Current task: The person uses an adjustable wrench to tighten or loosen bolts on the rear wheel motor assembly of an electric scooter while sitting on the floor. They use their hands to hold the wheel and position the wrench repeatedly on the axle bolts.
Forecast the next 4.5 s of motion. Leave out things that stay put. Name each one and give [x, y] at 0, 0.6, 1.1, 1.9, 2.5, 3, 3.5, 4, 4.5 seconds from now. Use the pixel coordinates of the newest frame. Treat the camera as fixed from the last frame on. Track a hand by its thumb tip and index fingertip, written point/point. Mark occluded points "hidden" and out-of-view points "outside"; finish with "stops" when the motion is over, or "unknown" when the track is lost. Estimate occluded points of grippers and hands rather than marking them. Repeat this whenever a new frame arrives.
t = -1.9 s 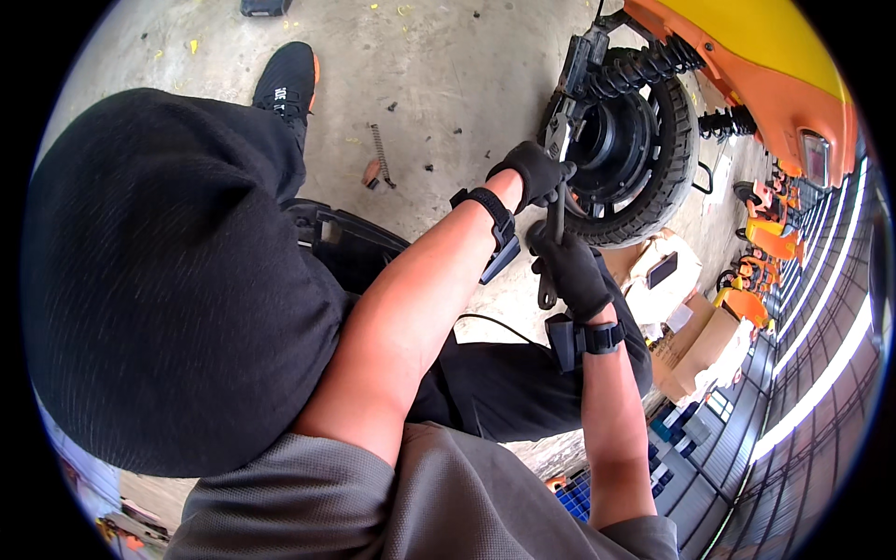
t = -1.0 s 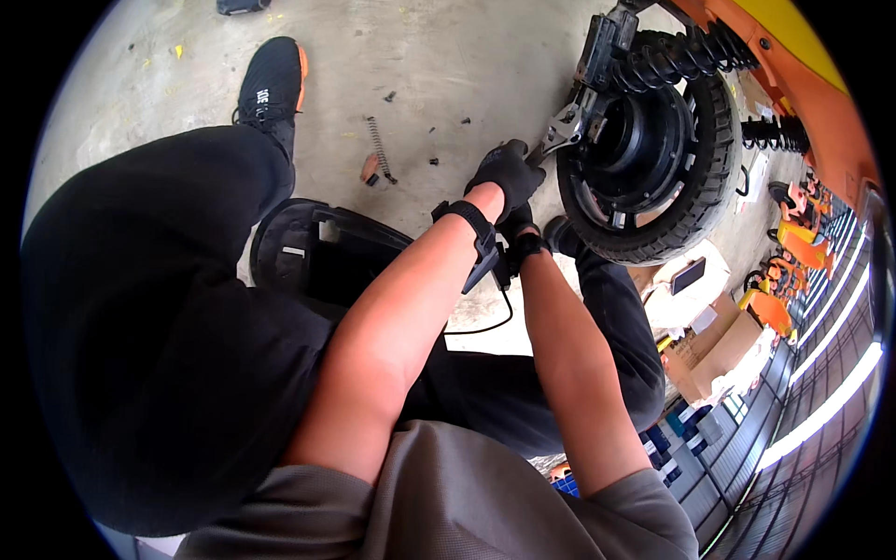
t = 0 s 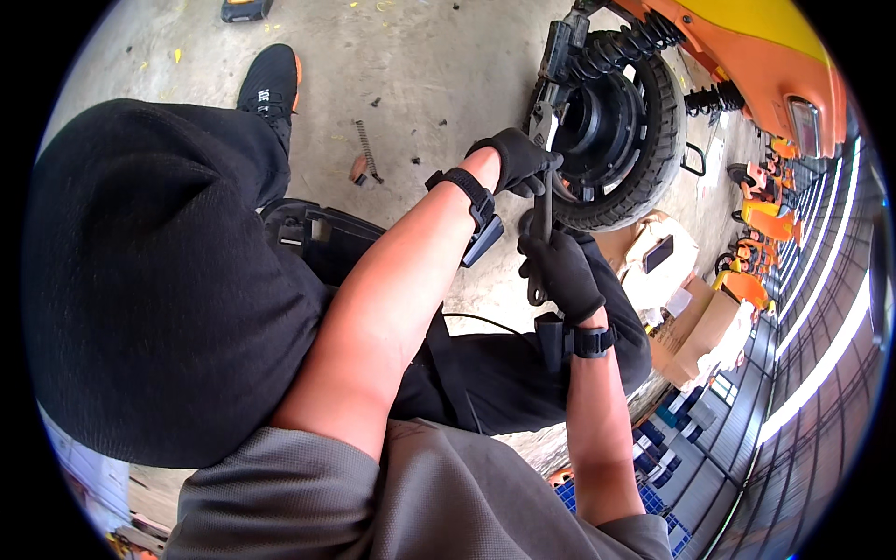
adjustable wrench with black handle: [543, 200] [533, 196] [499, 163] [531, 193] [548, 199] [514, 188] [504, 153] [508, 157] [456, 177]
left hand: [563, 159]/[548, 174] [552, 153]/[539, 170] [502, 164]/[480, 149] [548, 153]/[530, 167] [562, 159]/[548, 177] [538, 157]/[520, 161] [510, 160]/[492, 144] [520, 174]/[501, 161] [466, 158]/[452, 163]
right hand: [526, 238]/[528, 257] [509, 226]/[513, 241] [453, 202]/[452, 202] [515, 231]/[520, 249] [534, 234]/[540, 252] [489, 237]/[495, 247] [461, 199]/[463, 196] [469, 207]/[474, 218] [452, 222]/[456, 230]

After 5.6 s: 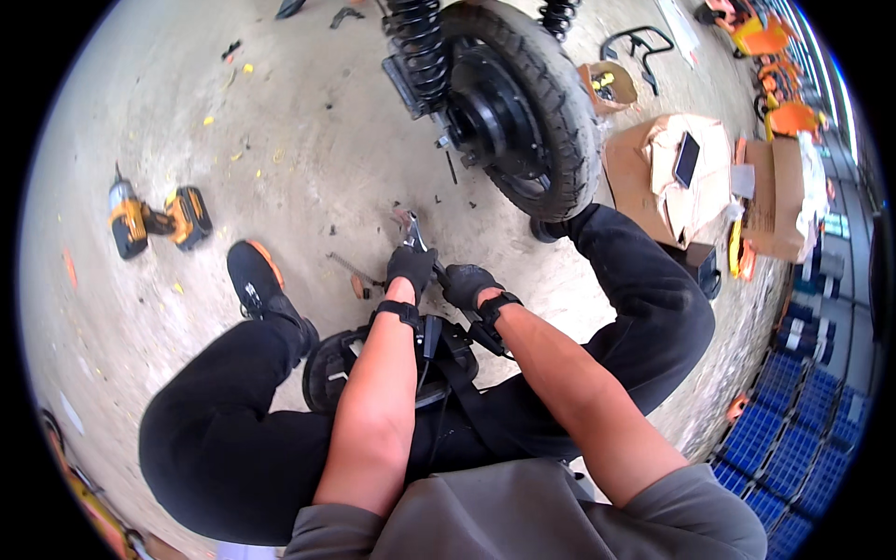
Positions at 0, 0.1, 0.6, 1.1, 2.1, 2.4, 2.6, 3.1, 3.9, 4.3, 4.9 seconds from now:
adjustable wrench with black handle: [427, 256] [425, 257] [422, 222] [516, 238] [567, 175] [619, 190] [591, 167] [694, 165] [591, 228] [487, 270] [499, 211]
left hand: [430, 251]/[424, 263] [436, 255]/[432, 265] [418, 216]/[420, 216] [531, 153]/[519, 132] [411, 158]/[406, 148] [392, 191]/[400, 171] [423, 182]/[425, 159] [427, 139]/[437, 142] [401, 43]/[393, 40] [433, 166]/[443, 178] [470, 164]/[482, 180]
right hand: [446, 286]/[450, 283] [445, 290]/[449, 287] [447, 254]/[444, 239] [469, 255]/[459, 279] [606, 278]/[556, 252] [626, 253]/[594, 220] [614, 263]/[594, 201] [650, 165]/[620, 144] [545, 246]/[539, 208] [468, 277]/[476, 280] [477, 223]/[483, 229]

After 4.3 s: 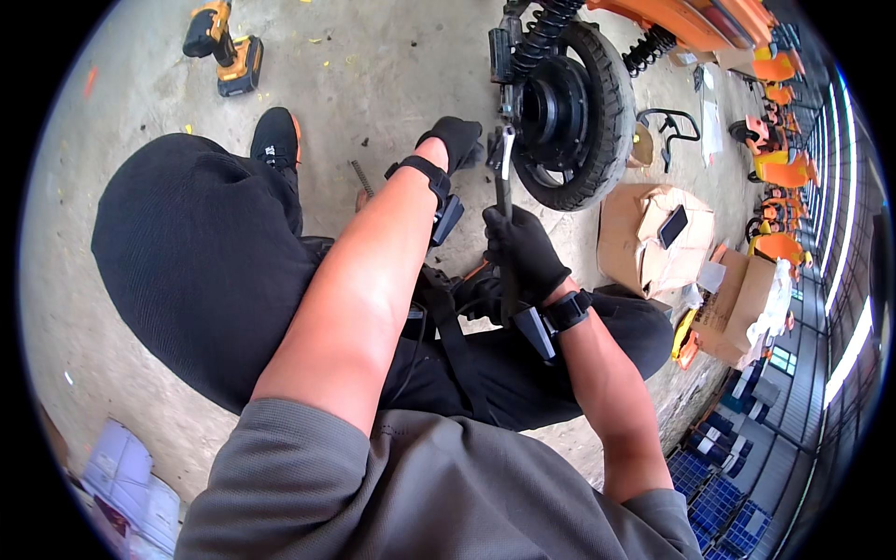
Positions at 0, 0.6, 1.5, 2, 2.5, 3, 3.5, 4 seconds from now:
adjustable wrench with black handle: [505, 213] [526, 177] [513, 173] [517, 172] [513, 172] [491, 161] [488, 154] [503, 185]
left hand: [478, 126]/[482, 139] [514, 135]/[516, 152] [512, 128]/[517, 153] [515, 131]/[516, 154] [517, 136]/[520, 156] [495, 169]/[481, 163] [494, 153]/[476, 147] [505, 152]/[500, 158]
right hand: [489, 211]/[489, 220] [512, 173]/[513, 181] [498, 179]/[493, 171] [510, 179]/[507, 170] [496, 206]/[506, 199] [472, 211]/[471, 200] [460, 219]/[463, 199] [495, 222]/[502, 221]

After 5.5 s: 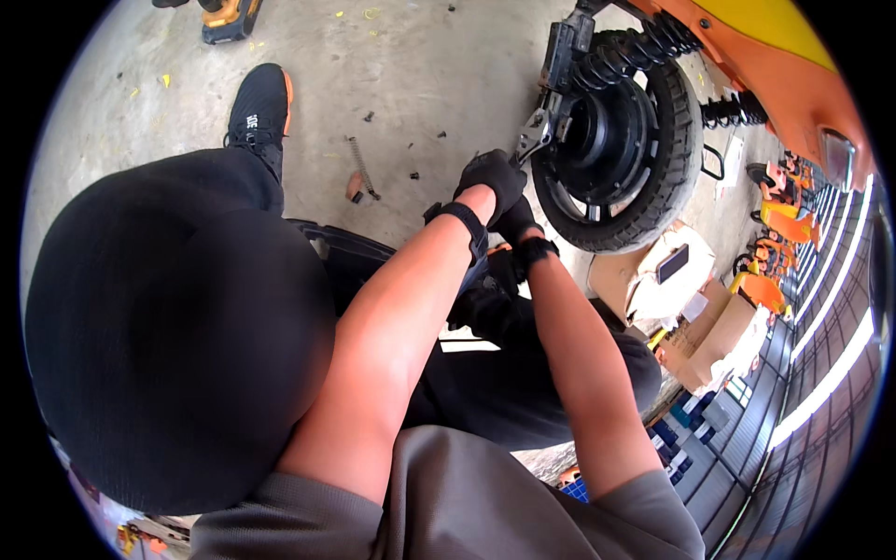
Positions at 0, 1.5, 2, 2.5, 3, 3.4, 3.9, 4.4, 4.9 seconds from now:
adjustable wrench with black handle: [515, 162] [547, 208] [525, 193] [507, 162] [519, 213] [549, 212] [536, 206] [515, 167] [481, 205]
left hand: [522, 173]/[505, 169] [563, 158]/[545, 180] [543, 160]/[526, 169] [515, 164]/[490, 148] [528, 162]/[511, 175] [561, 157]/[540, 181] [555, 163]/[533, 165] [519, 170]/[499, 162] [500, 165]/[480, 179]
right hand: [485, 204]/[487, 199] [530, 227]/[540, 231] [505, 221]/[512, 227] [472, 209]/[474, 194] [502, 245]/[510, 237] [533, 228]/[542, 235] [516, 236]/[523, 233] [473, 194]/[475, 191] [466, 244]/[470, 237]

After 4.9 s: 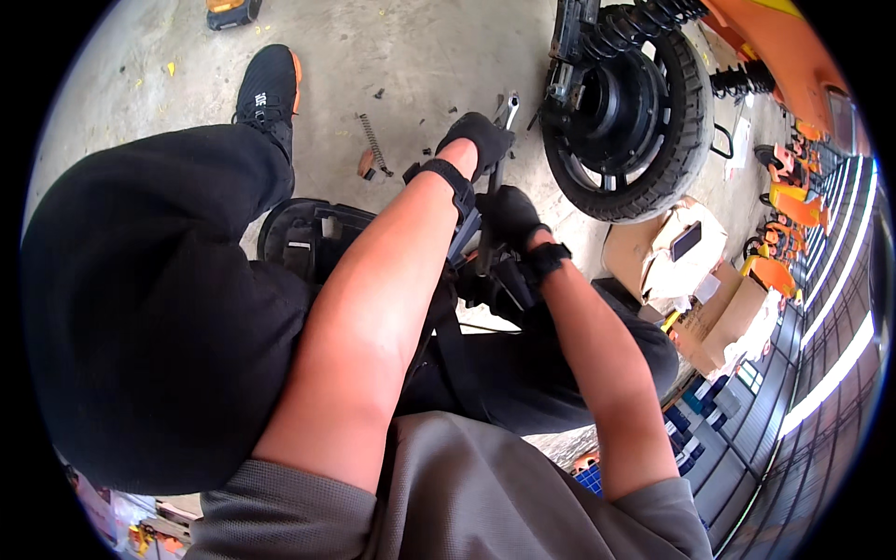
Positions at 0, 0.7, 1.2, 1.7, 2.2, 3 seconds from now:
adjustable wrench with black handle: [494, 179] [564, 176] [525, 168] [509, 127] [535, 174] [538, 175]
left hand: [512, 138]/[493, 153] [572, 132]/[558, 146] [544, 131]/[534, 144] [521, 136]/[512, 125] [553, 142]/[538, 150] [555, 139]/[537, 150]
right hand: [480, 219]/[484, 213] [545, 192]/[556, 198] [509, 185]/[517, 194] [480, 158]/[480, 164] [519, 220]/[525, 216] [521, 213]/[528, 212]

